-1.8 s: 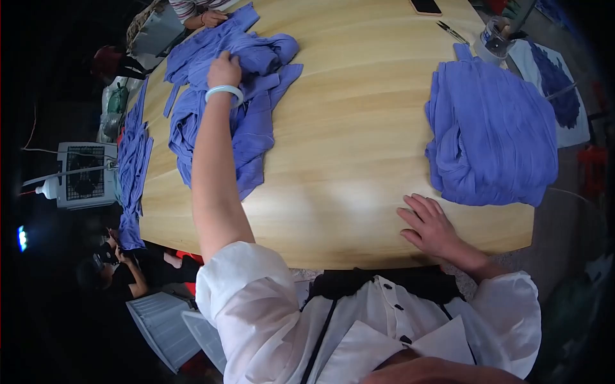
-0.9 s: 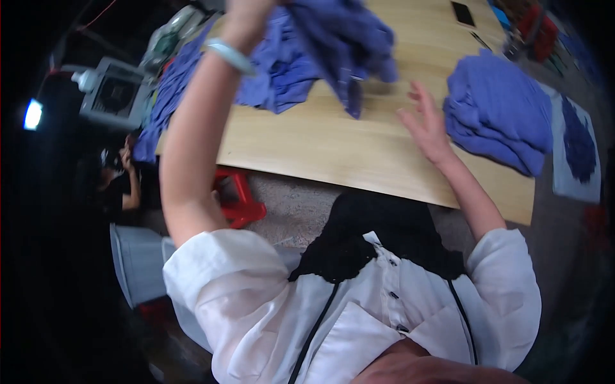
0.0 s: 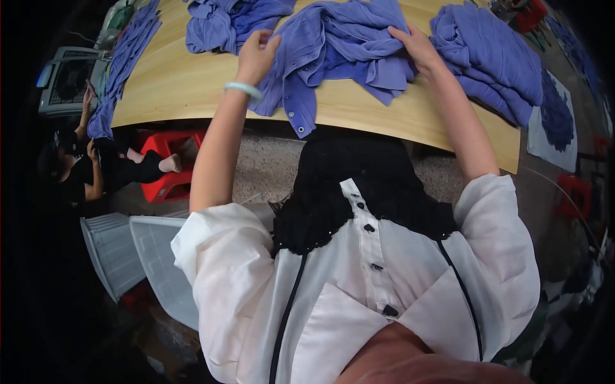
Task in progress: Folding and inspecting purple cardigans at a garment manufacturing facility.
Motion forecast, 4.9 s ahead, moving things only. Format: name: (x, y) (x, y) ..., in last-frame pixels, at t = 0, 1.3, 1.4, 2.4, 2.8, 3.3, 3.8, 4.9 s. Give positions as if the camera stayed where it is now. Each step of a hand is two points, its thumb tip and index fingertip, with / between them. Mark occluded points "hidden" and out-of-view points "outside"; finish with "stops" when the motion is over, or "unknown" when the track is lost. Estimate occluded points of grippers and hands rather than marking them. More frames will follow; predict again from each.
purple ribbed cardigan: (334, 53) (309, 43) (310, 45) (317, 43) (321, 47) (321, 45) (320, 28) (308, 21)
left hand: (280, 36)/(270, 35) (163, 96)/(164, 94) (164, 94)/(165, 92) (336, 53)/(341, 44) (262, 43)/(265, 42) (365, 84)/(369, 59) outside (247, 4)/(238, 3)
right hand: (389, 28)/(388, 25) outside outside (395, 26)/(385, 17) (408, 10)/(406, 2) (391, 95)/(387, 70) (343, 34)/(352, 13) outside

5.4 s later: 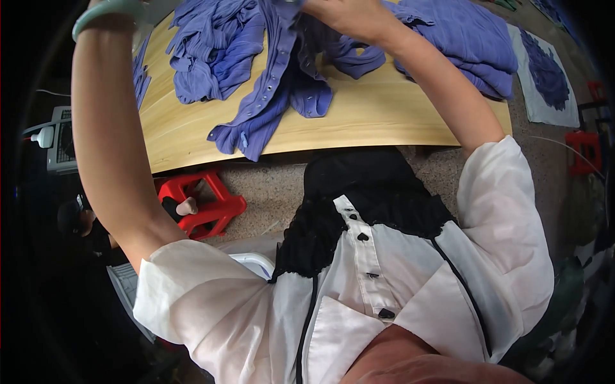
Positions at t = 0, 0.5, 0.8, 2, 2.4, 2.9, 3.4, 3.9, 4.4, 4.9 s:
purple ribbed cardigan: (288, 62) (386, 9) (295, 76) (302, 90) (297, 96) (293, 95) (294, 93) (295, 93) (296, 89) (298, 94)
right hand: outside outside (362, 47)/(347, 36) (292, 144)/(285, 142) (268, 155)/(265, 152) (260, 150)/(258, 145) (258, 146)/(260, 138) (264, 148)/(266, 140) (276, 132)/(272, 126) (271, 147)/(272, 141)

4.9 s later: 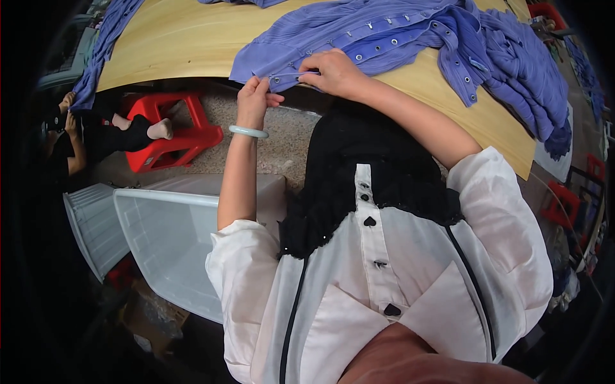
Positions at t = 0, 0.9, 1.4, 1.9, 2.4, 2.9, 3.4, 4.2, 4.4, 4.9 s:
purple ribbed cardigan: (357, 36) (363, 35) (363, 35) (365, 33) (368, 32) (367, 30) (372, 29) (373, 27) (373, 26) (380, 23)
left hand: (267, 76)/(272, 80) (288, 60)/(286, 57) (287, 60)/(288, 62) (309, 49)/(303, 41) (309, 51)/(303, 49) (302, 49)/(300, 51) (326, 40)/(317, 34) (325, 35)/(321, 40) (321, 35)/(318, 39) (341, 28)/(333, 28)
right hand: (302, 79)/(304, 73) (300, 63)/(303, 59) (307, 70)/(312, 63) (320, 61)/(321, 56) (317, 54)/(320, 50) (328, 57)/(331, 49) (338, 52)/(338, 47) (334, 47)/(338, 43) (343, 49)/(347, 43) (354, 41)/(354, 36)

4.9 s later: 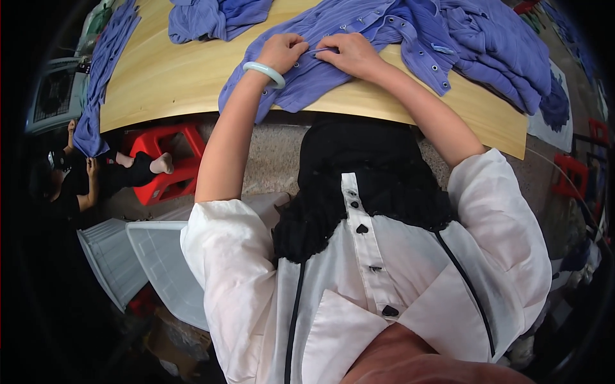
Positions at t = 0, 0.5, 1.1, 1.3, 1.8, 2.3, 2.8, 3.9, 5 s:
purple ribbed cardigan: (341, 31) (338, 33) (335, 38) (328, 39) (325, 40) (324, 42) (323, 41) (325, 41) (338, 37)
left hand: (306, 44)/(300, 46) (308, 44)/(302, 47) (304, 66)/(296, 59) (282, 74)/(276, 68) (304, 52)/(295, 50) (302, 51)/(298, 54) (303, 49)/(297, 57) (317, 39)/(310, 42) (335, 31)/(329, 29)
right hand: (319, 55)/(319, 50) (316, 49)/(317, 45) (335, 50)/(337, 43) (322, 63)/(321, 57) (314, 60)/(315, 55) (310, 53)/(315, 50) (310, 61)/(315, 56) (325, 45)/(329, 42) (346, 41)/(347, 35)

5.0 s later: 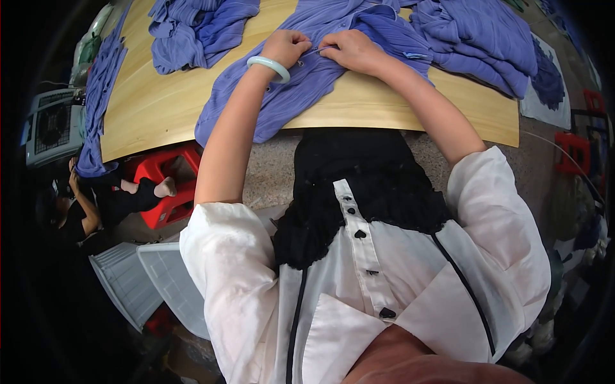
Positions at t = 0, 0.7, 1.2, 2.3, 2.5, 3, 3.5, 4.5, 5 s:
purple ribbed cardigan: (315, 50) (316, 51) (315, 50) (299, 50) (297, 52) (300, 52) (300, 54) (304, 55) (306, 54)
left hand: (311, 45)/(307, 43) (309, 44)/(302, 44) (310, 43)/(306, 43) (272, 68)/(269, 59) (274, 71)/(272, 61) (297, 48)/(292, 48) (298, 50)/(294, 51) (315, 41)/(308, 42) (314, 39)/(311, 39)
right hand: (323, 53)/(323, 48) (324, 53)/(323, 48) (321, 48)/(320, 44) (359, 60)/(357, 54) (357, 64)/(355, 56) (308, 64)/(311, 56) (308, 51)/(311, 47) (331, 51)/(330, 46) (326, 43)/(328, 39)

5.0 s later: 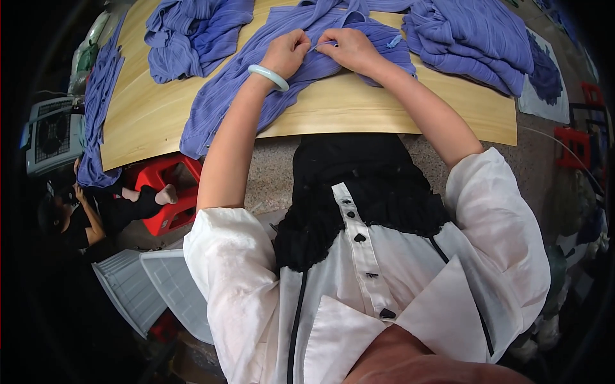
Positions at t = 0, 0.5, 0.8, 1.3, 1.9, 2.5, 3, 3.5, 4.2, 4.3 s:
purple ribbed cardigan: (301, 60) (303, 59) (304, 59) (309, 56) (309, 56) (316, 55) (314, 55) (315, 56) (315, 50) (318, 50)
left hand: (307, 45)/(305, 45) (307, 45)/(304, 50) (326, 34)/(317, 38) (330, 37)/(325, 40) (325, 37)/(320, 43) (341, 28)/(336, 29) (347, 37)/(343, 34) (342, 37)/(340, 27) (358, 38)/(347, 32) (356, 41)/(347, 32)
right hand: (320, 49)/(322, 45) (336, 62)/(341, 55) (344, 60)/(344, 54) (339, 44)/(340, 39) (354, 55)/(357, 49) (359, 39)/(361, 34) (355, 41)/(358, 35) (354, 46)/(357, 41) (375, 58)/(376, 52) (376, 55)/(376, 49)

